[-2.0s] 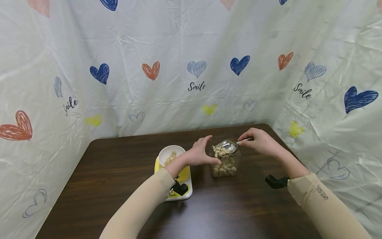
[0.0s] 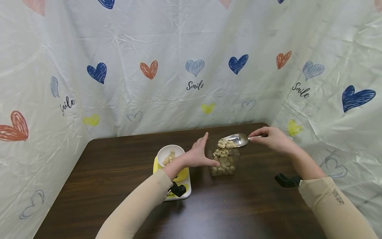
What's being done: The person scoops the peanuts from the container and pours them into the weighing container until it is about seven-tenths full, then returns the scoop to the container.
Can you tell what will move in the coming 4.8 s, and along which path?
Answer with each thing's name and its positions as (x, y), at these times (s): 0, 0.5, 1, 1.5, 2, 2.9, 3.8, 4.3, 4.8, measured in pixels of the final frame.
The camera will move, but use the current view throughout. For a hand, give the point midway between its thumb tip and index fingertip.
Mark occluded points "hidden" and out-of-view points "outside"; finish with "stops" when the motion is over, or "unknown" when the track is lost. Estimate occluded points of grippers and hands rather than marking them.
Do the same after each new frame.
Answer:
metal scoop: (239, 140) (233, 135) (212, 136) (197, 139) (188, 144) (193, 139) (228, 138) (229, 142) (231, 143)
scoopful of peanuts: (226, 143) (220, 139) (201, 140) (186, 144) (178, 151) (172, 158) hidden hidden hidden
left hand: (218, 147) (198, 140) (169, 148) (169, 156) (170, 157) (169, 156) (208, 146) (219, 147) (220, 147)
right hand: (255, 138) (249, 133) (228, 134) (212, 136) (202, 140) (209, 134) (245, 131) (243, 135) (242, 136)

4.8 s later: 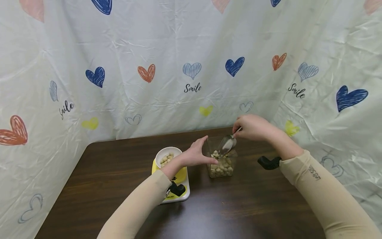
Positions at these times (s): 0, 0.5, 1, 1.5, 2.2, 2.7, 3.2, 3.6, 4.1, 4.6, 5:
metal scoop: (229, 144) (228, 150) (223, 151) (225, 150) (226, 147) (225, 147) (225, 144) (225, 147) (227, 147) stops
right hand: (239, 137) (235, 142) (231, 147) (237, 144) (240, 142) (238, 141) (239, 139) (238, 143) (243, 140) (244, 142) (247, 141)

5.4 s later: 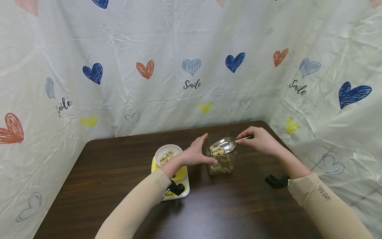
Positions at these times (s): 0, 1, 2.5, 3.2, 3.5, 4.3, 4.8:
metal scoop: (227, 144) (230, 143) (207, 136) (190, 141) (188, 141) (196, 137) (215, 131)
scoopful of peanuts: (217, 150) (218, 148) (194, 139) (179, 148) (175, 151) (170, 157) (170, 157)
right hand: (243, 140) (246, 140) (223, 133) (205, 137) (203, 136) (214, 131) (233, 126)

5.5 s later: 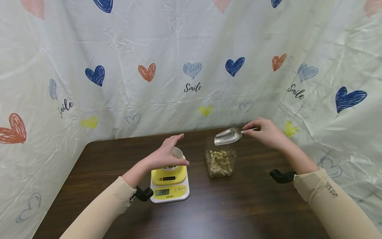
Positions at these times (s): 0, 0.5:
metal scoop: (230, 136) (225, 145)
left hand: (191, 148) (197, 156)
right hand: (248, 131) (241, 138)

